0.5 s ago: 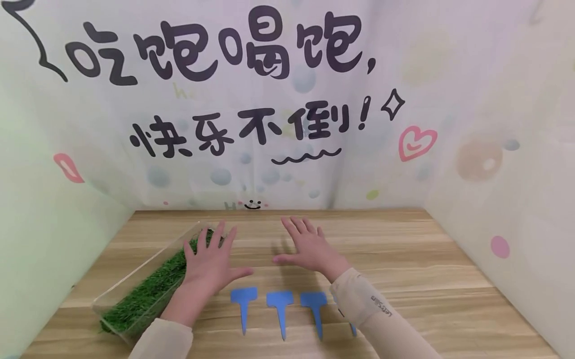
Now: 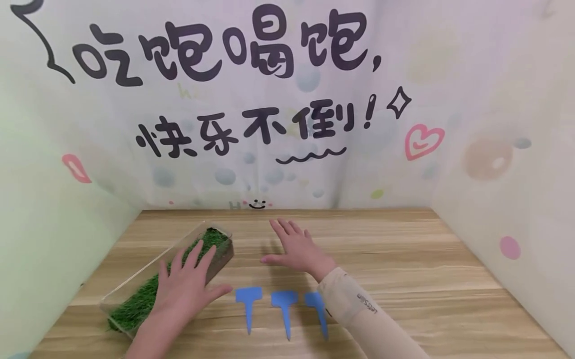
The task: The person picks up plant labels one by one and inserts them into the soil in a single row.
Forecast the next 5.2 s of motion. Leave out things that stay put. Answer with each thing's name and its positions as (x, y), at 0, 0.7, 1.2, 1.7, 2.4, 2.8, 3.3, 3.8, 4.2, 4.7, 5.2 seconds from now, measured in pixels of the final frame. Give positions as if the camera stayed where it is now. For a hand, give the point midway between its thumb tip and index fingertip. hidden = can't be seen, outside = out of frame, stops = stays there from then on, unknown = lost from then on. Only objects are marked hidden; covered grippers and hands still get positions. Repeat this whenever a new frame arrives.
clear planter box with grass: (164, 282) (164, 282) (172, 280) (189, 278) (248, 265) (272, 256) (291, 254) stops
left hand: (225, 264) (158, 283) (125, 318) (144, 295) (198, 258) (226, 243) (245, 235) (246, 233) stops
right hand: (265, 239) (238, 238) (229, 238) (250, 239) (306, 245) (330, 248) (346, 252) (343, 240) (300, 250) (259, 279) (249, 304)

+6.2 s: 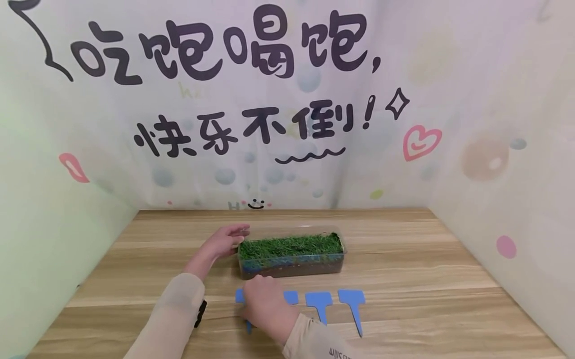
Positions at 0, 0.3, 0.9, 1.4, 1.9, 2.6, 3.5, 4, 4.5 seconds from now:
blue T-shaped plant label: (246, 302) (242, 302) (238, 306) (241, 294) (253, 273) (260, 261) (265, 240) (261, 233) (258, 231)
right hand: (247, 312) (249, 305) (249, 314) (248, 304) (258, 283) (265, 272) (263, 248) (259, 242) (257, 238)

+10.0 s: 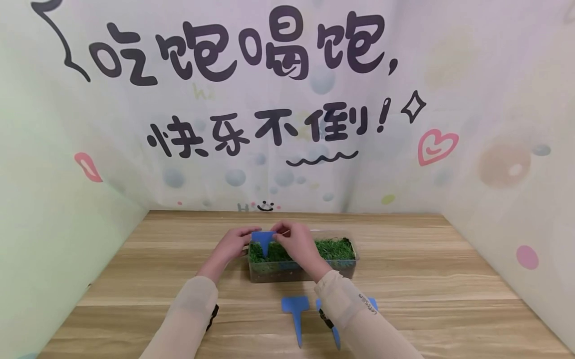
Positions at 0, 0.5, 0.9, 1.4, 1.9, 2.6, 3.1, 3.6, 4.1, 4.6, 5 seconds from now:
right hand: (270, 235) (275, 237) (275, 237) (277, 234) (283, 233) (286, 237) (287, 240) (287, 245) (289, 251) (288, 256) (289, 260)

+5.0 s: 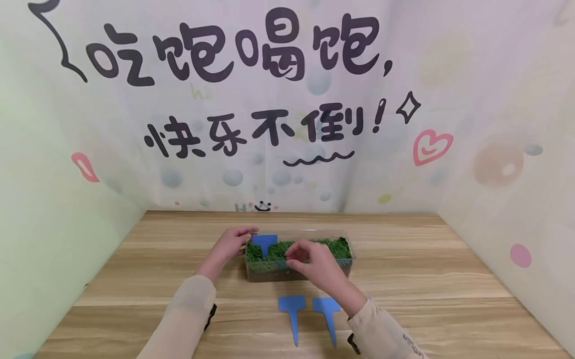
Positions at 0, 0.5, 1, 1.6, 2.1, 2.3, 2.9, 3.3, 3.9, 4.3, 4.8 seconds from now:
right hand: (286, 259) (286, 265) (287, 269) (287, 277) (286, 283) (286, 285) (285, 292) (285, 295) (285, 299) (286, 302) (286, 308)

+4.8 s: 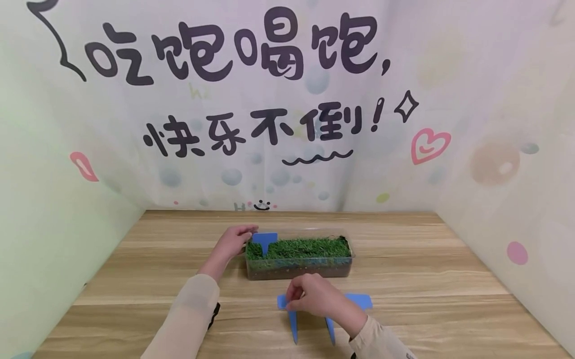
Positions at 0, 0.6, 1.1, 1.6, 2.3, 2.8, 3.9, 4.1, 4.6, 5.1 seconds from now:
blue T-shaped plant label: (292, 309) (292, 309) (292, 309) (291, 309) (286, 312) (283, 302) (285, 259) (285, 251) (290, 233) (287, 238)
right hand: (285, 306) (287, 312) (292, 318) (293, 318) (293, 322) (287, 312) (287, 270) (284, 261) (284, 234) (286, 241)

